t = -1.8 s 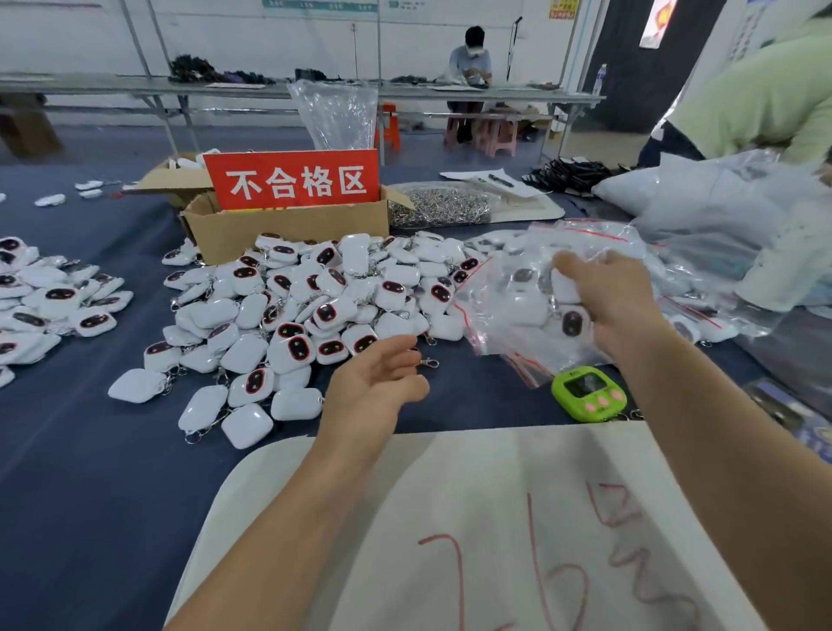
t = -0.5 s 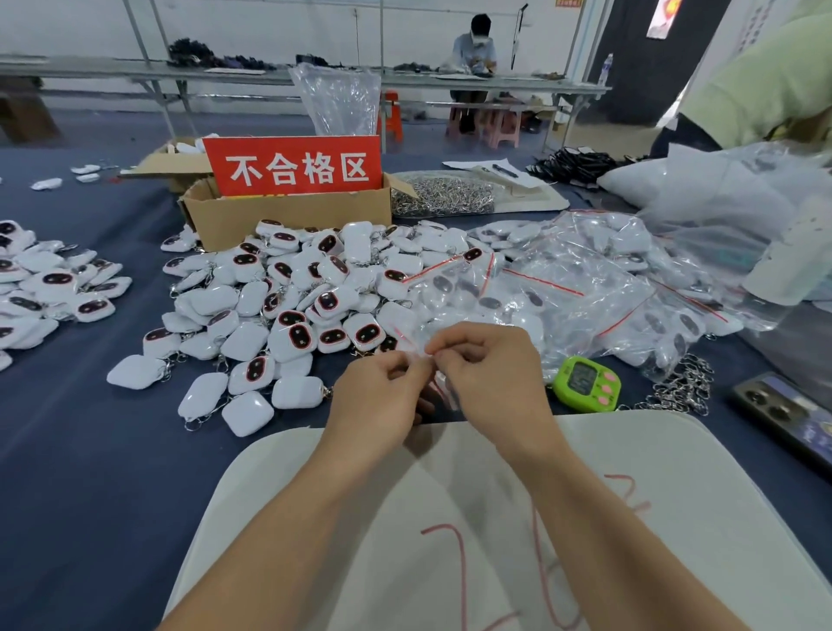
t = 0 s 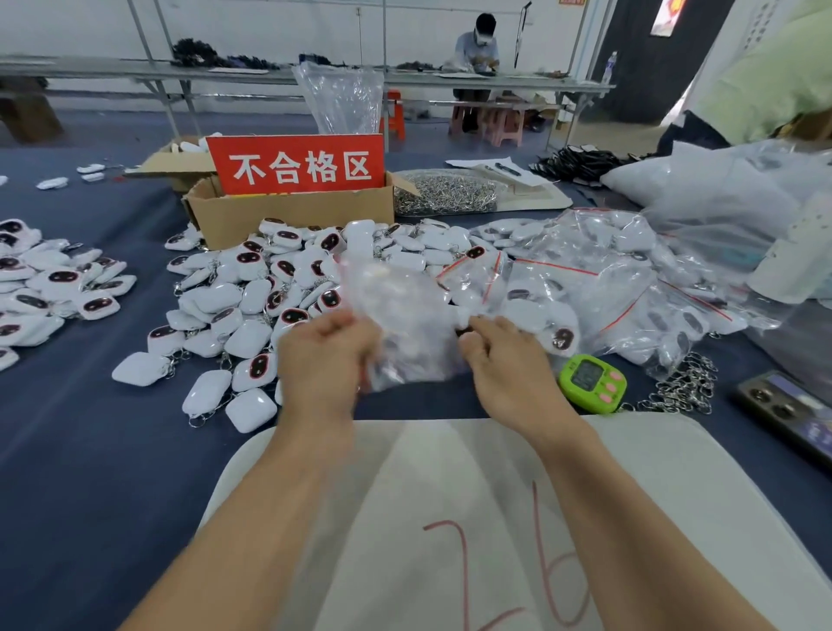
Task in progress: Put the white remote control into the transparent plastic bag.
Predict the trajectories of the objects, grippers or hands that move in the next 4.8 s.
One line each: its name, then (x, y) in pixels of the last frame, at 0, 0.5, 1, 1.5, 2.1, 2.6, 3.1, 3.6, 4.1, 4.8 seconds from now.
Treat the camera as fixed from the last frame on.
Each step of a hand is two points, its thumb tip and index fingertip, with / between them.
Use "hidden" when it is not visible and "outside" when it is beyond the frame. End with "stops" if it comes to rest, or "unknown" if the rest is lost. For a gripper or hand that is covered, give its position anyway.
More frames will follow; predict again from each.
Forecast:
transparent zip bag with white remotes: (398, 320) (375, 313) (394, 298) (325, 346) (276, 382) (283, 388) (296, 390) stops
white keychain remote control: hidden hidden hidden hidden (409, 357) (472, 344) (457, 384) (460, 385) (449, 383) (454, 375)
left hand: (376, 351)/(383, 344) (407, 366)/(413, 373) (424, 394)/(431, 295) (426, 407)/(434, 297) (385, 399)/(378, 294) (437, 387)/(423, 305) (441, 370)/(470, 364) (441, 376)/(473, 360) (457, 370)/(462, 354) (445, 367)/(464, 334)
right hand: (473, 337)/(468, 352) (405, 355)/(409, 378) (454, 349)/(442, 357) (430, 348)/(414, 369) (411, 364)/(402, 359) (474, 361)/(467, 335) (450, 390)/(431, 373) (455, 391)/(448, 369) (456, 411)/(431, 370) (450, 405)/(435, 357)

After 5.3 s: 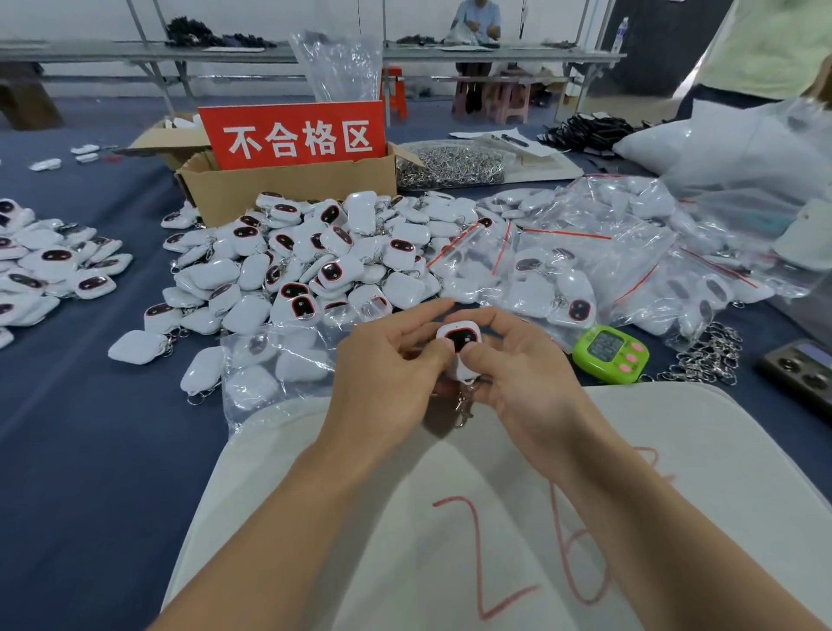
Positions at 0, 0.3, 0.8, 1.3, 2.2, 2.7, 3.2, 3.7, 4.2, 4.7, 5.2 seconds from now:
transparent zip bag with white remotes: (291, 360) (291, 360) (291, 360) (291, 360) (341, 344) (348, 356) (310, 263) (298, 353) (297, 341) stops
white keychain remote control: (459, 350) (475, 345) (467, 328) (451, 329) (447, 318) (429, 363) hidden hidden hidden hidden hidden
white keychain remote control: hidden hidden hidden hidden hidden (340, 313) (340, 313) (448, 352) (459, 340) (440, 321) (448, 327)
left hand: (448, 342)/(459, 298) (461, 350)/(460, 316) (451, 336)/(464, 316) (442, 299)/(439, 349) (442, 360)/(389, 234) (438, 389)/(445, 262) (334, 290)/(248, 179) (396, 367)/(365, 274) (438, 356)/(450, 303) (447, 335)/(441, 345) (423, 309)/(440, 305)
right hand: (461, 359)/(441, 329) (488, 353)/(480, 339) (468, 341)/(471, 317) (457, 314)/(455, 347) (461, 318)/(462, 323) (437, 365)/(403, 363) (418, 357)/(397, 303) (459, 370)/(429, 340) (458, 370)/(456, 279) (449, 336)/(439, 303) (448, 317)/(423, 319)

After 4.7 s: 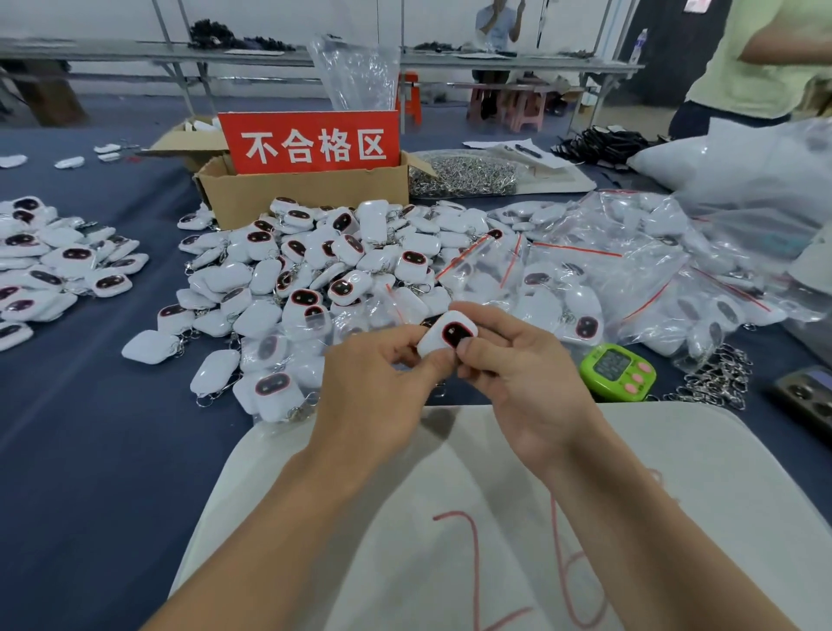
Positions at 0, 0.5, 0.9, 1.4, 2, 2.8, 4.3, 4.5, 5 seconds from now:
white keychain remote control: (447, 337) (455, 344) (451, 347) (436, 348) (425, 337) (426, 330) (441, 334) (446, 330) (442, 337)
left hand: (453, 349)/(447, 358) (430, 322)/(447, 319) (440, 327)/(472, 314) (433, 332)/(441, 354) (412, 323)/(441, 317) (413, 314)/(435, 322) (434, 353)/(437, 315) (437, 344)/(439, 313) (426, 340)/(440, 316)
right hand: (456, 349)/(447, 316) (455, 331)/(430, 332) (458, 335)/(427, 336) (440, 375)/(412, 358) (442, 367)/(407, 355) (445, 359)/(411, 358) (455, 361)/(455, 339) (458, 354)/(457, 336) (456, 333)/(431, 329)

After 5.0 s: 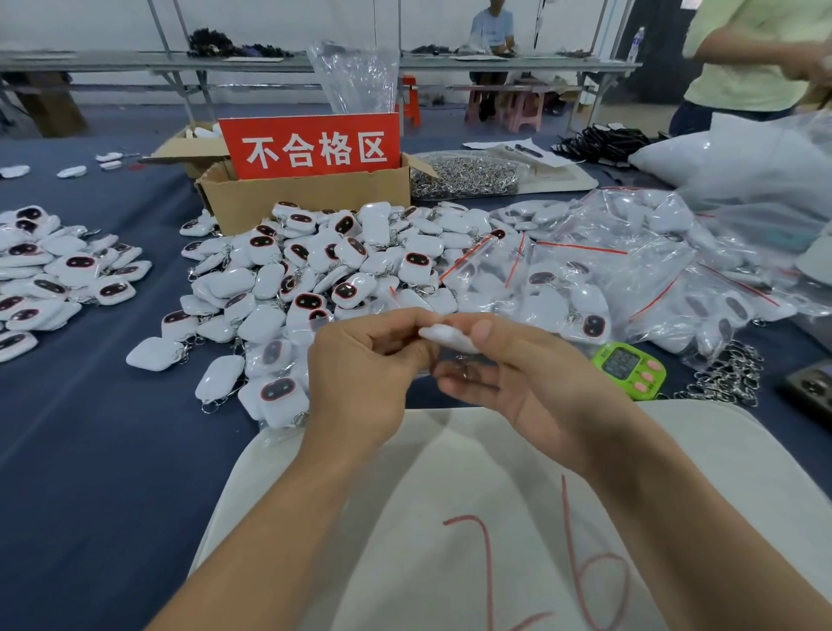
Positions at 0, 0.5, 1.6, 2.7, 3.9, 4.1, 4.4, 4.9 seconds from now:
transparent zip bag with white remotes: (299, 358) (299, 358) (446, 353) (485, 359) (573, 360) stops
white keychain remote control: hidden hidden hidden (402, 355) (449, 353) (439, 349) (438, 360) (436, 371)
left hand: (432, 342)/(446, 318) (446, 345)/(454, 324) (467, 387)/(463, 272) (404, 362)/(414, 342) (438, 355)/(460, 336) (442, 352)/(445, 332) (425, 352)/(440, 343) (428, 361)/(435, 367)
right hand: (463, 335)/(438, 331) (456, 356)/(447, 349) (463, 327)/(463, 354) (495, 348)/(463, 312) (447, 380)/(429, 380) (446, 363)/(454, 369) (443, 363)/(440, 367) (438, 370)/(429, 366)

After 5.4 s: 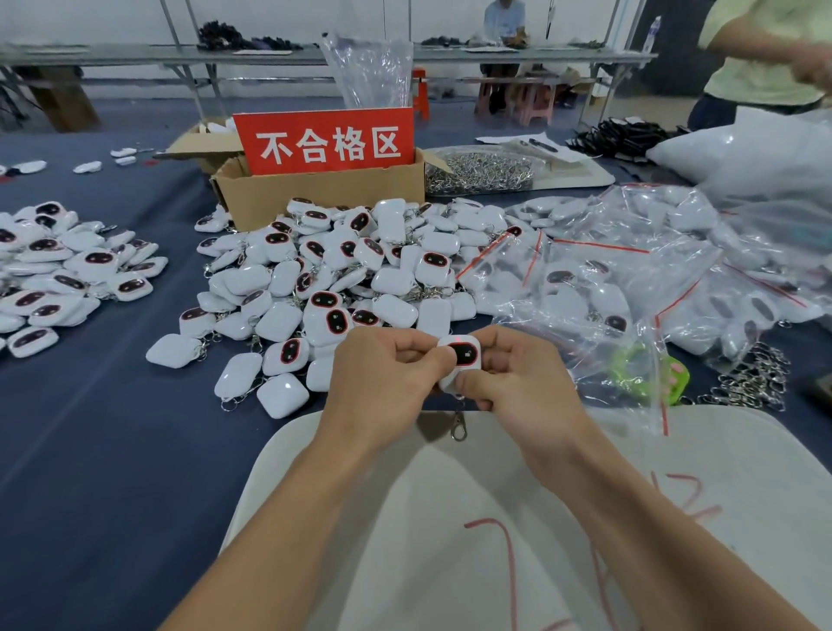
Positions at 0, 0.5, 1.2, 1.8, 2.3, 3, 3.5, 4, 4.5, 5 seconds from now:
transparent zip bag with white remotes: (591, 363) (591, 363) (591, 363) (591, 363) (591, 363) (563, 357) (554, 353) (527, 331) (520, 345) (520, 338)
white keychain remote control: (458, 362) (458, 347) (461, 344) (464, 337) (457, 339) (587, 303) (632, 303) (578, 321) (555, 322) (522, 344)
left hand: (452, 350)/(457, 353) (432, 331)/(448, 353) (438, 325)/(454, 344) (442, 344)/(449, 307) (447, 353)/(467, 330) (528, 386)/(534, 359) (669, 429)/(630, 390) (488, 361)/(488, 337) (528, 359)/(505, 359) (485, 324)/(491, 327)
right hand: (442, 386)/(447, 357) (463, 358)/(465, 336) (470, 352)/(463, 338) (488, 334)/(467, 338) (477, 360)/(476, 347) (579, 314)/(583, 271) (625, 297)/(629, 280) (570, 318)/(572, 293) (556, 312)/(548, 310) (522, 339)/(534, 296)

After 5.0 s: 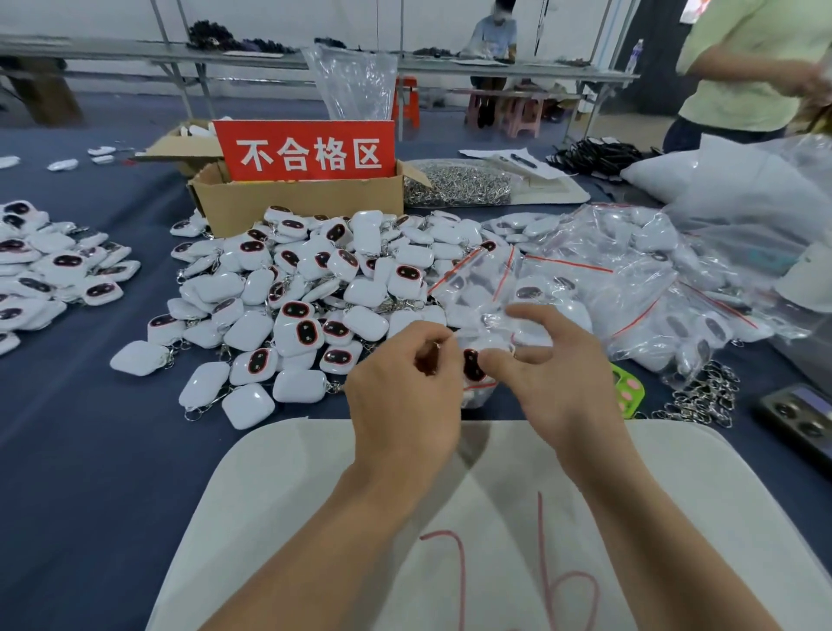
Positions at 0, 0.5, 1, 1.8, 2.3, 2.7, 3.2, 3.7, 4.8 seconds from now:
transparent zip bag with white remotes: (481, 354) (480, 372) (494, 372) (507, 380) stops
white keychain remote control: hidden hidden (366, 324) (381, 328) (379, 326) (414, 385) (430, 372) (437, 369) (424, 355)
left hand: (449, 339)/(454, 342) (420, 304)/(439, 333) (355, 352)/(384, 327) (380, 357)/(390, 322) (357, 320)/(372, 338) (403, 340)/(414, 342) (407, 354)/(428, 349) (428, 372)/(438, 352) (421, 363)/(425, 343)
right hand: (485, 354)/(497, 313) (540, 375)/(512, 324) (435, 404)/(416, 383) (406, 406)/(413, 374) (426, 376)/(411, 348) (423, 369)/(408, 363) (433, 373)/(417, 354) (438, 366)/(424, 351) (422, 370)/(418, 344)

